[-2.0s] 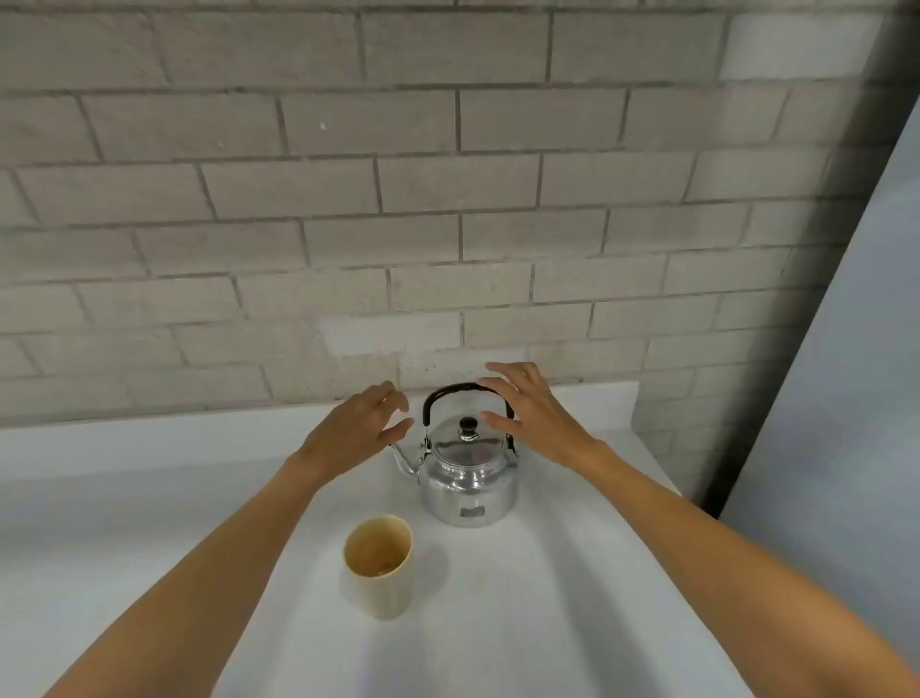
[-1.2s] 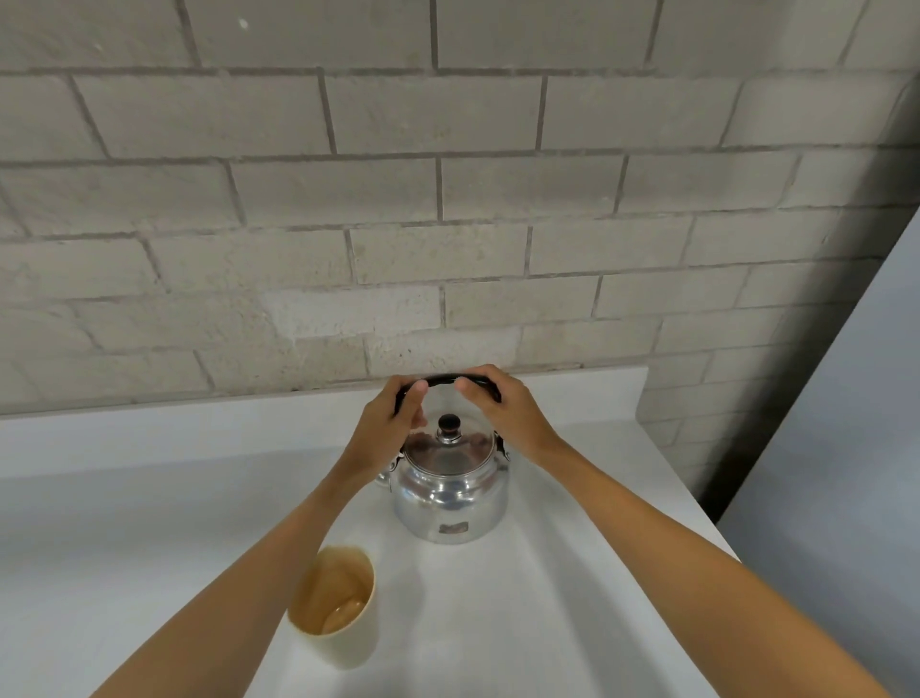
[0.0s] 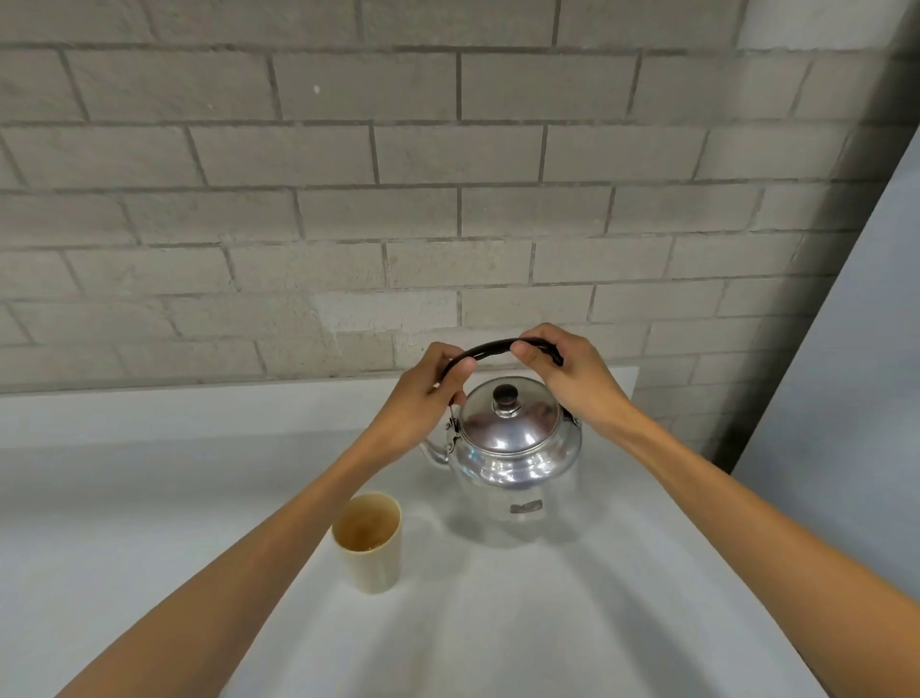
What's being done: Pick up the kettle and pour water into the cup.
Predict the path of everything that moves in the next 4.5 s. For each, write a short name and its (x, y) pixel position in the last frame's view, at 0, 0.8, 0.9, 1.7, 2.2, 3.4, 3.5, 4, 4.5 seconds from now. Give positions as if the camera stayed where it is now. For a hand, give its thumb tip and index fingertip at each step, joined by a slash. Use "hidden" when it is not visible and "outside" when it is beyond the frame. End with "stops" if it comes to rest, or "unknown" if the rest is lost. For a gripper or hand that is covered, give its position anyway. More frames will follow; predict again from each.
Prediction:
silver kettle with black handle: (513, 455) (501, 507) (503, 511) (525, 500) (533, 494) (539, 487) (539, 487) (538, 485) (528, 488)
left hand: (470, 359)/(467, 366) (382, 573)/(353, 481) (386, 580)/(357, 489) (390, 577)/(368, 511) stops
right hand: (513, 343)/(511, 348) (472, 400)/(473, 401) (467, 402)/(469, 405) (473, 393)/(472, 390) (476, 390)/(476, 387) (467, 394)/(467, 385) (465, 393)/(465, 384) (463, 390)/(463, 381) (475, 377)/(472, 376)

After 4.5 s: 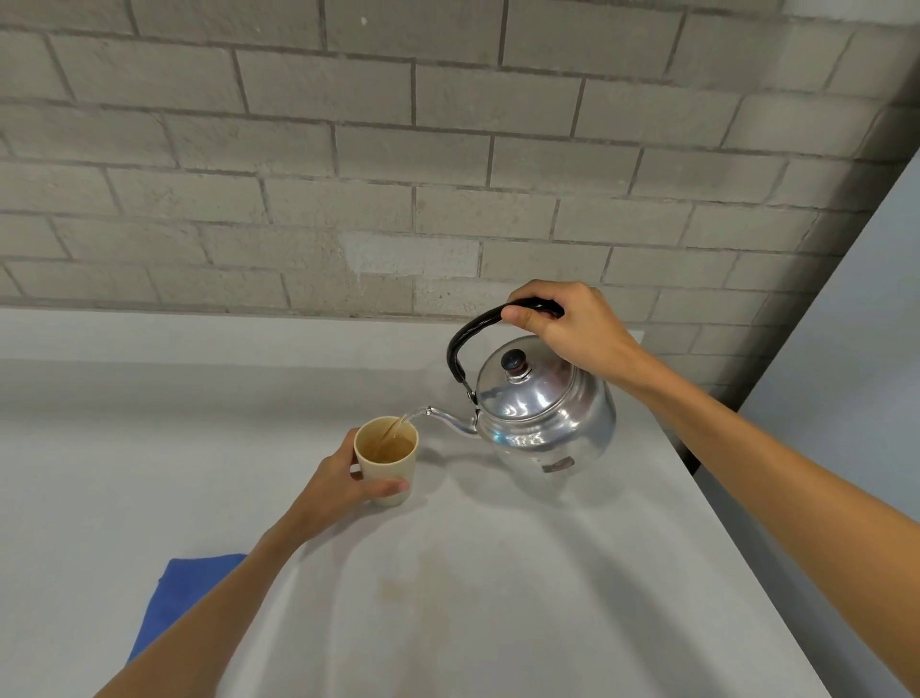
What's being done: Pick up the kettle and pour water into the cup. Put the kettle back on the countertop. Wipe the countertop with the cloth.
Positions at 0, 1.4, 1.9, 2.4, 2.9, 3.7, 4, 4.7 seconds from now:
silver kettle with black handle: (540, 410) (489, 425) (478, 408) (474, 394) stops
folded blue cloth: (178, 633) (178, 633) (178, 633) (178, 633) (178, 633) (178, 633) (178, 633) (207, 635)
left hand: (407, 488)/(388, 433) (474, 326)/(480, 346) (465, 316)/(466, 343) (460, 307)/(460, 330) (444, 315)/(444, 299) (335, 498)/(352, 490) (262, 578)/(280, 567) outside
right hand: (501, 308)/(498, 308) (515, 334)/(508, 342) (499, 327)/(495, 332) (494, 318)/(489, 320) (505, 301)/(498, 291) (427, 460)/(417, 456) (364, 534)/(350, 527) (218, 599)/(245, 566)

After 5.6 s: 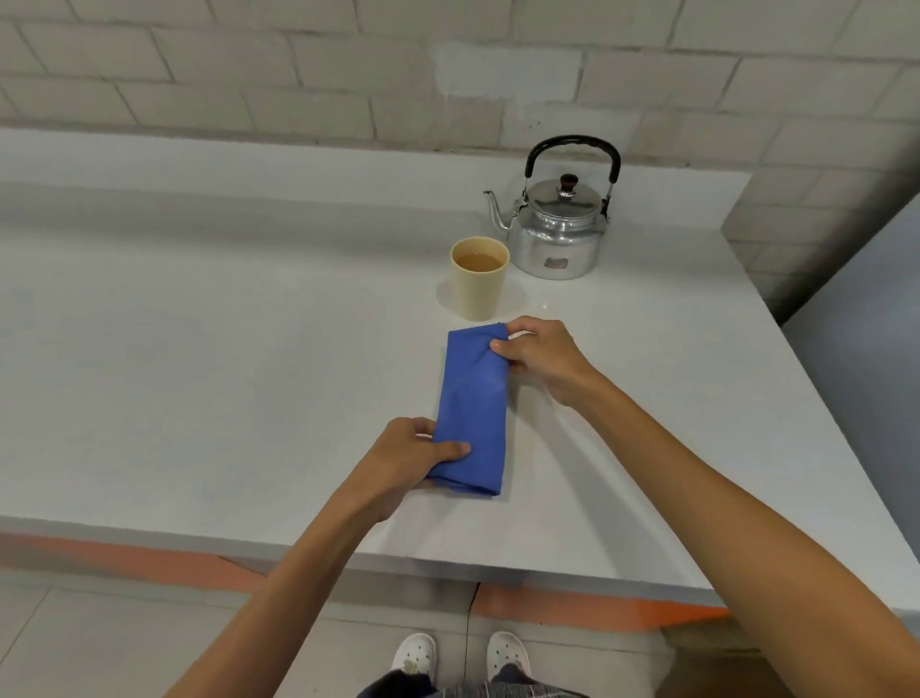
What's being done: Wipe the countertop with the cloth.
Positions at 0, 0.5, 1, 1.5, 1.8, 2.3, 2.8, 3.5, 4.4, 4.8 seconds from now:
folded blue cloth: (473, 410) (477, 427) (486, 464) (545, 391) (515, 409) (647, 433) (584, 345) (625, 465) (492, 464) (489, 407)
left hand: (471, 444)/(458, 440) (425, 403)/(410, 416) (409, 399)/(406, 369) (411, 398)/(410, 369) (410, 399)/(409, 368) (410, 399)/(410, 367) (409, 398)/(409, 367) (410, 399)/(410, 368) (408, 401)/(407, 370) (391, 407)/(396, 382)
right hand: (491, 345)/(492, 338) (475, 378)/(479, 353) (460, 426)/(468, 383) (522, 359)/(529, 327) (491, 378)/(497, 343) (623, 396)/(633, 363) (561, 318)/(567, 294) (597, 428)/(598, 388) (463, 433)/(458, 391) (467, 371)/(477, 339)

